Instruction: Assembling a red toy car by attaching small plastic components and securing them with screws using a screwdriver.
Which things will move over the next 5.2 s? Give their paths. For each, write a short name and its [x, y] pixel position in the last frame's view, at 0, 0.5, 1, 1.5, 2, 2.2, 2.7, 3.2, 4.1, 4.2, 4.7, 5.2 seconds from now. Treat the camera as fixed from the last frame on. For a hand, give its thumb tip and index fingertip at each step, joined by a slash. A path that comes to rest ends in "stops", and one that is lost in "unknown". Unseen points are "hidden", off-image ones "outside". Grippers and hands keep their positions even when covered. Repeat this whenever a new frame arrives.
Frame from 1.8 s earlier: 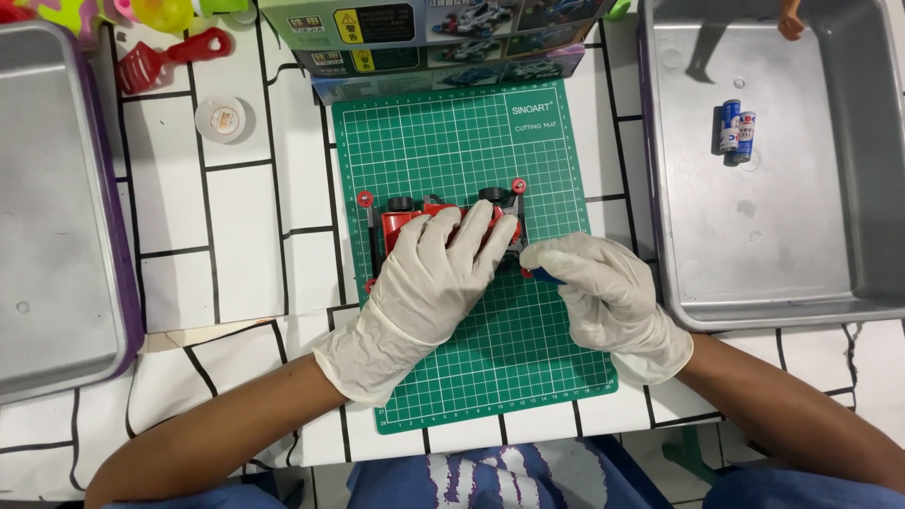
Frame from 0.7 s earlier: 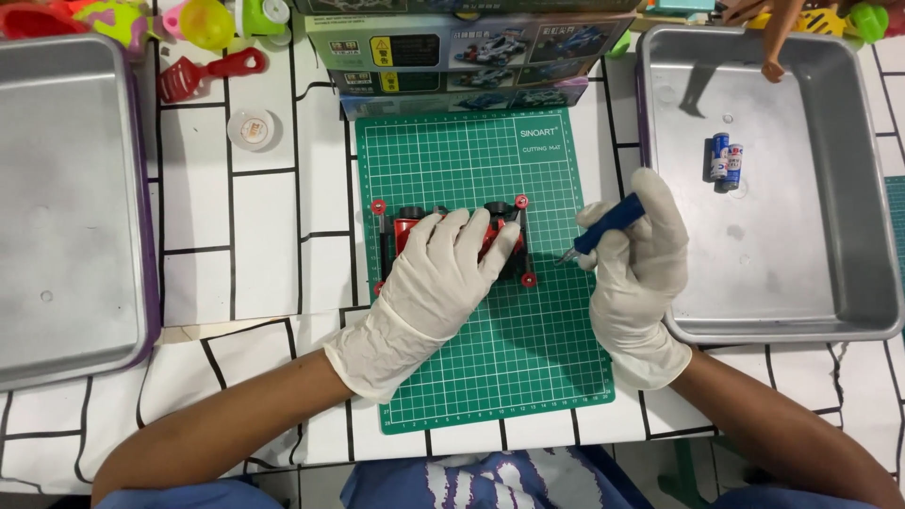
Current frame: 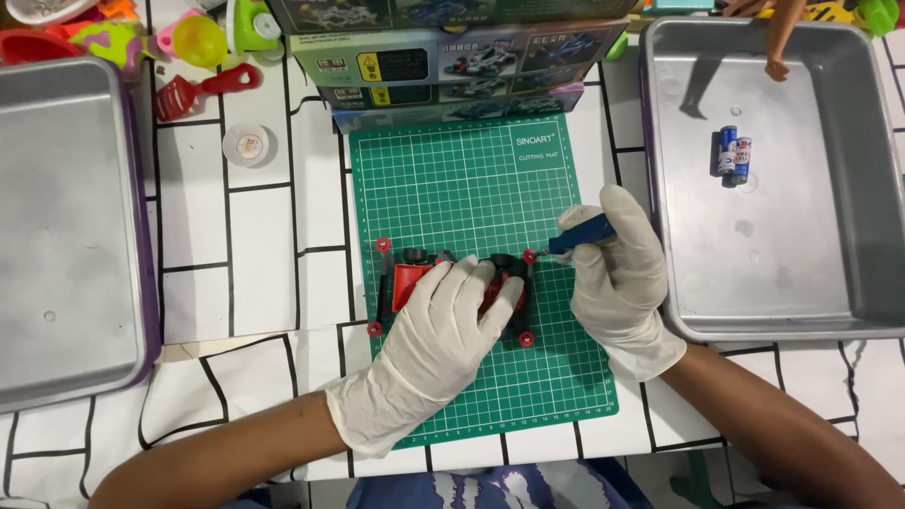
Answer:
red toy car: [454, 291] [453, 292] [451, 292] [450, 293] [450, 293] [449, 294] [452, 294] [462, 288] [513, 340] [508, 329] [482, 323] [475, 320]
blue-handled screwdriver: [577, 236] [572, 234] [571, 234] [569, 237] [566, 241] [567, 238] [568, 238] [596, 247] [598, 215] [594, 215] [588, 220] [580, 226]
left hand: [486, 293]/[515, 275] [498, 287]/[513, 272] [495, 289]/[511, 275] [498, 284]/[510, 273] [491, 287]/[511, 273] [496, 284]/[510, 274] [494, 289]/[512, 277] [504, 293]/[528, 281] [549, 327]/[501, 235] [552, 347]/[498, 244] [512, 327]/[512, 250] [498, 311]/[517, 243]
right hand: [586, 247]/[613, 198] [587, 245]/[606, 196] [584, 241]/[604, 195] [584, 246]/[601, 199] [579, 249]/[590, 208] [581, 246]/[595, 205] [572, 249]/[594, 205] [591, 249]/[639, 191] [600, 207]/[630, 158] [599, 212]/[628, 162] [595, 214]/[638, 167] [587, 231]/[626, 164]

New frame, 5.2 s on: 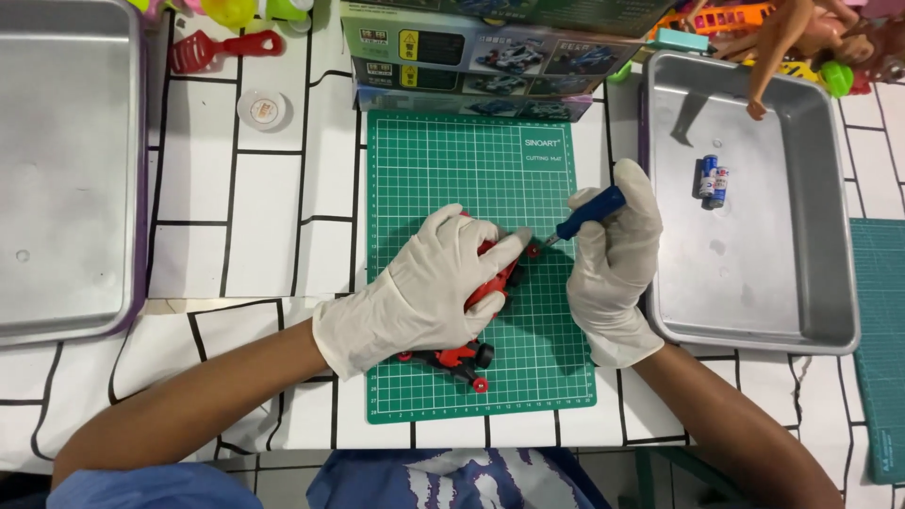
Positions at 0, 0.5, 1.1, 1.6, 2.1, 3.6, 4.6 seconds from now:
red toy car: [472, 301] [470, 301] [468, 301] [469, 300] [470, 299] [464, 281] [469, 269]
blue-handled screwdriver: [584, 216] [577, 218] [570, 222] [574, 220] [568, 223] [619, 208] [584, 222]
left hand: [495, 295]/[520, 232] [495, 295]/[510, 239] [495, 296]/[513, 240] [493, 295]/[511, 241] [496, 295]/[504, 244] [476, 312]/[473, 282] [489, 300]/[517, 251]
right hand: [591, 221]/[630, 165] [589, 224]/[618, 176] [585, 227]/[608, 185] [587, 225]/[610, 177] [570, 231]/[597, 186] [624, 201]/[662, 164] [596, 222]/[617, 173]

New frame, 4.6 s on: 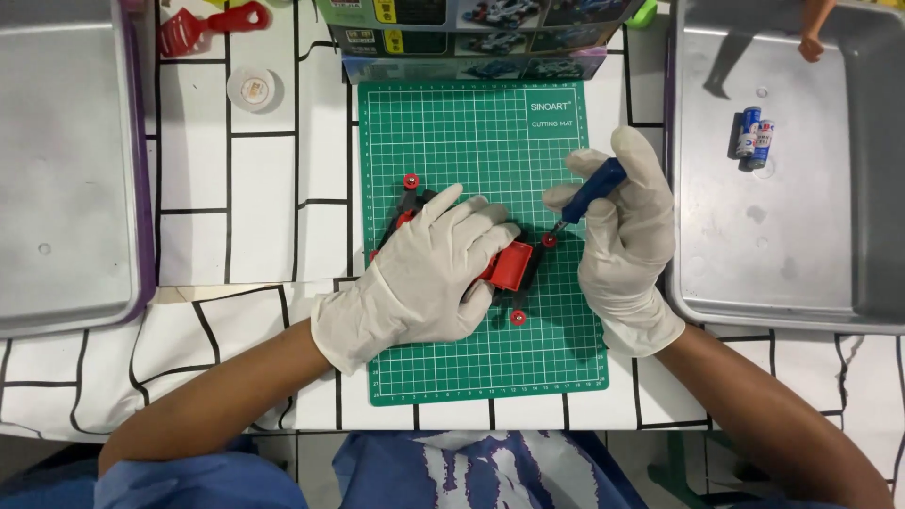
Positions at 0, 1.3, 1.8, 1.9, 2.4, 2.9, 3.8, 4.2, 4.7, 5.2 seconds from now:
blue-handled screwdriver: [587, 197] [583, 193] [581, 195] [581, 194] [581, 197] [583, 199] [587, 234] [772, 222] [811, 189] [778, 173]
left hand: [487, 283]/[515, 230] [483, 283]/[513, 226] [483, 280]/[513, 223] [483, 280]/[512, 224] [486, 281]/[514, 222] [482, 279]/[511, 221] [484, 281]/[508, 222] [485, 284]/[510, 220] [467, 303]/[491, 223] [494, 291]/[476, 200]
right hand: [600, 197]/[625, 139] [597, 194]/[614, 138] [596, 199]/[604, 145] [596, 198]/[605, 142] [587, 201]/[596, 148] [574, 199]/[609, 154] [587, 232]/[583, 210] [728, 224]/[773, 204] [781, 212]/[778, 192] [749, 219]/[737, 196]

